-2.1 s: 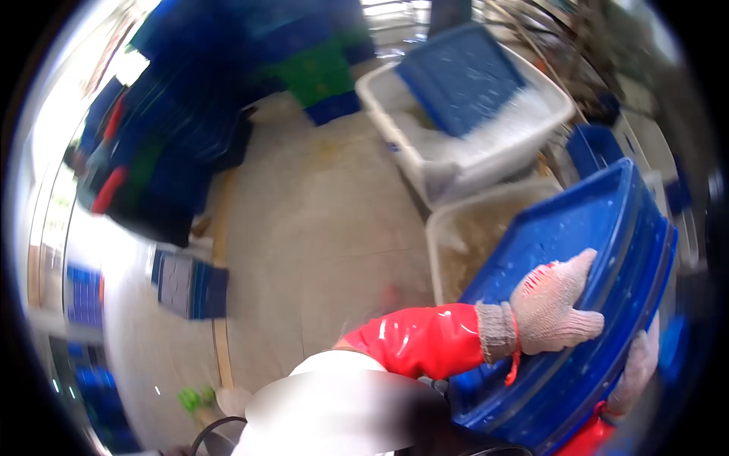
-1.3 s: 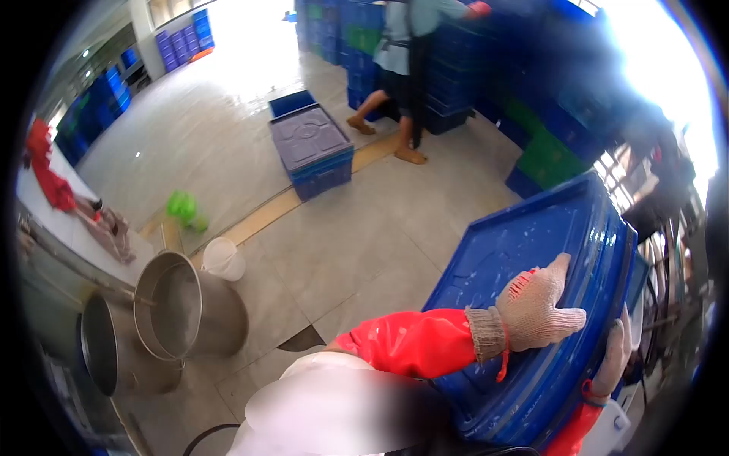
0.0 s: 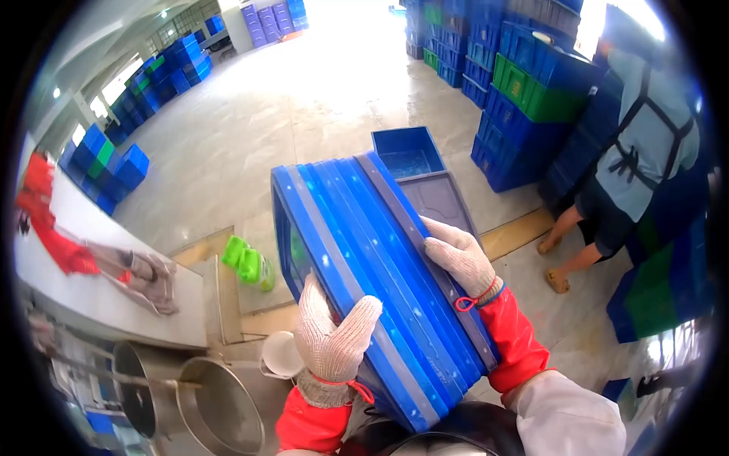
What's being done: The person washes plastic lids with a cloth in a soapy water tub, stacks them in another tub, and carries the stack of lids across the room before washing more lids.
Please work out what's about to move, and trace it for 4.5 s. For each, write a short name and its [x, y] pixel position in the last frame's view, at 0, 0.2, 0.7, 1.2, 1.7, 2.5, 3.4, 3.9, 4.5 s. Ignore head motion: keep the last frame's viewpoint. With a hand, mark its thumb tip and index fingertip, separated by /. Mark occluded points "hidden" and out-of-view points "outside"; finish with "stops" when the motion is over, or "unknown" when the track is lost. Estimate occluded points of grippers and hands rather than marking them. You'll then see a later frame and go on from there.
stack of blue and grey lids: [376, 285] [392, 222] [423, 246] [412, 251] [431, 228] [429, 216] [432, 218] [432, 218] hidden
left hand: [376, 298]/[348, 264] [420, 215]/[402, 188] [473, 301]/[460, 307] [366, 249]/[355, 252] [374, 229]/[376, 241] [372, 227]/[367, 240] [427, 259]/[419, 264] [477, 278]/[465, 276] [526, 324]/[524, 321]
right hand: [429, 244]/[412, 219] [454, 207]/[443, 191] [450, 315]/[455, 311] [474, 307]/[467, 313] [497, 260]/[489, 270] [484, 251]/[491, 242] [470, 419]/[471, 422] [459, 444]/[456, 443] outside

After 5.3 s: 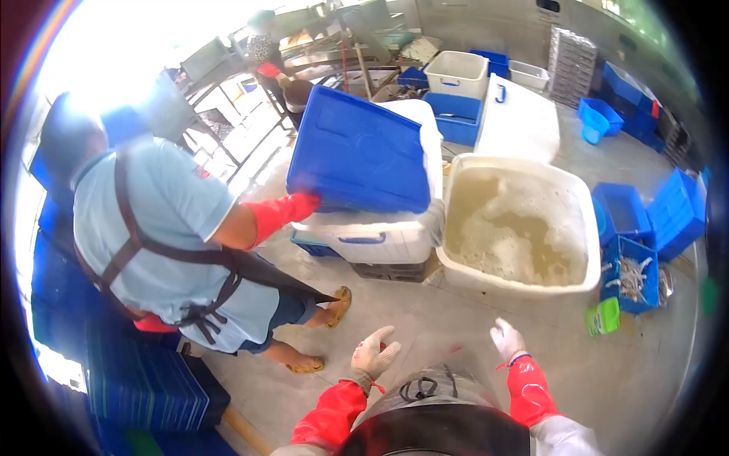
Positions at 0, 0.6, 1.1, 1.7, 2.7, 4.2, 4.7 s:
stack of blue lids with one green lid: [359, 154] [359, 154] [343, 172] [380, 145] [352, 166] [335, 154] [335, 154]
grey washing cloth: [434, 220] [430, 226] [395, 174] hidden [399, 182] [386, 138] [359, 155]
left hand: [395, 347]/[390, 328] [283, 223]/[288, 217] [323, 212]/[331, 210] [315, 174]/[316, 177] [346, 105]/[359, 92] [356, 101]/[359, 101] [358, 96]/[360, 97]
right hand: [491, 329]/[498, 320] [435, 223]/[453, 202] [407, 166]/[410, 153] [433, 200]/[435, 194] [399, 183]/[406, 173] [382, 120]/[384, 122] [333, 167]/[334, 161]

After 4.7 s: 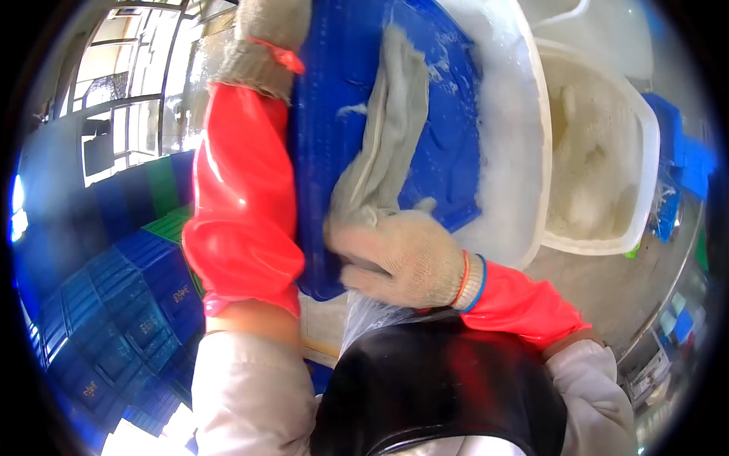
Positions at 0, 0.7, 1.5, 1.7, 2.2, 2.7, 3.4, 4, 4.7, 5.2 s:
grey washing cloth: [385, 137] [355, 194] [398, 63] [440, 46] [470, 175] [474, 148] [526, 259] [480, 151] [402, 125] [450, 177]
blue plastic lid: [382, 148] [403, 100] [420, 154] [419, 137] [421, 129] [315, 245] [231, 210] [377, 136] [289, 211] [602, 266]
left hand: outside outside outside [396, 31]/outside [424, 205]/[381, 119] [243, 422]/[188, 337] unknown
right hand: [361, 260]/[346, 221] [314, 292]/[306, 282] outside [435, 22]/[432, 10] [431, 188]/[434, 143] [454, 185]/[449, 159] [530, 253]/[520, 232] [457, 172]/[463, 149] [417, 87]/[415, 63] [466, 227]/[464, 212]

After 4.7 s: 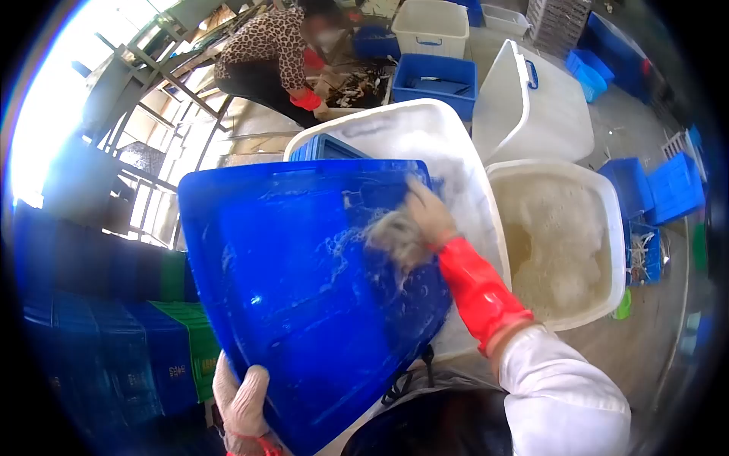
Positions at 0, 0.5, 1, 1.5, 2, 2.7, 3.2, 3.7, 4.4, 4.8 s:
grey washing cloth: [396, 236] [434, 275] [464, 307] [461, 310] [390, 231] [389, 191] [423, 253] [406, 214] [506, 309] [420, 243]
blue plastic lid: [313, 291] [562, 289] [536, 248] stops
blue plastic lid: hidden hidden [406, 231] [409, 261] [394, 220] [392, 245] [406, 216] [325, 309] [342, 273] [416, 232]
left hand: [263, 365]/[254, 333] [554, 394]/[601, 355] [510, 229]/[506, 219] [404, 182]/[426, 155] [365, 152]/[354, 132] [366, 152]/[370, 148] [398, 230]/[379, 196] [272, 383]/[231, 334] [121, 256]/[97, 227] [349, 274]/[360, 256]
right hand: [405, 208]/[404, 192] [452, 317]/[449, 307] [458, 328]/[453, 314] [461, 321]/[459, 308] [380, 259]/[372, 232] [388, 199]/[388, 181] [410, 273]/[416, 255] [400, 256]/[396, 237] [511, 313]/[495, 310] [410, 297]/[411, 279]

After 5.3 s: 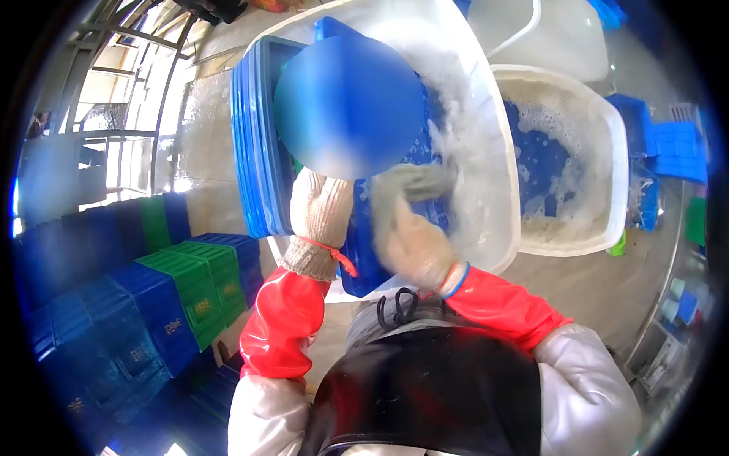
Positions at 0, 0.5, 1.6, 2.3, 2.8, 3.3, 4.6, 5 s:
grey washing cloth: [401, 192] [425, 144] [460, 231] [395, 147] [406, 200] [397, 139] [402, 189] [405, 239]
blue plastic lid: [382, 160] [296, 226] [548, 177] stops
blue plastic lid: hidden hidden [370, 166] [373, 142] [378, 157] [376, 165] [370, 168] [381, 167]
left hand: [337, 162]/[339, 148] [252, 371]/[217, 316] [331, 66]/[341, 41] [343, 117]/[342, 107] [351, 87]/[346, 83] [367, 87]/[369, 82] [338, 94]/[344, 81] [383, 211]/[353, 175]
right hand: [392, 225]/[398, 190] [418, 168]/[411, 153] [468, 246]/[466, 232] [363, 176]/[350, 145] [378, 219]/[374, 187] [394, 115]/[390, 109] [376, 256]/[379, 256] [399, 216]/[394, 224]

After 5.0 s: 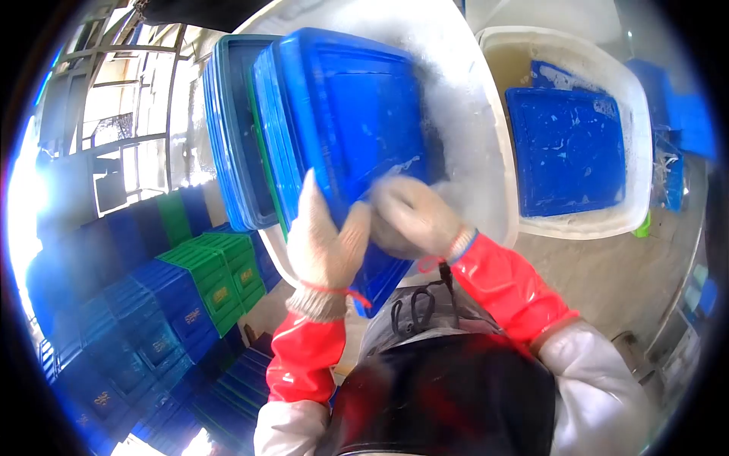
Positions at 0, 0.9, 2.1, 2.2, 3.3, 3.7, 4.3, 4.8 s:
grey washing cloth: [390, 228] [421, 218] [401, 214] [359, 203] [458, 230] [475, 227] [459, 216] [405, 145]
blue plastic lid: [362, 148] [156, 256] [345, 156] [349, 146] [546, 140] [574, 141] stops
blue plastic lid: hidden hidden hidden hidden [496, 342] [496, 342] [430, 201] [338, 183]
left hand: [355, 200]/[319, 163] outside/[92, 408] [264, 159]/[273, 150] [271, 167]/[273, 153] [573, 276]/[598, 243] [365, 51]/[365, 13] [369, 63]/[326, 4] [322, 215]/[295, 195]
right hand: [381, 202]/[378, 211] [449, 224]/[433, 216] [393, 214]/[408, 206] [338, 231]/[352, 209] [453, 233]/[449, 219] [453, 239]/[453, 225] [449, 228]/[444, 220] [389, 181]/[389, 166]

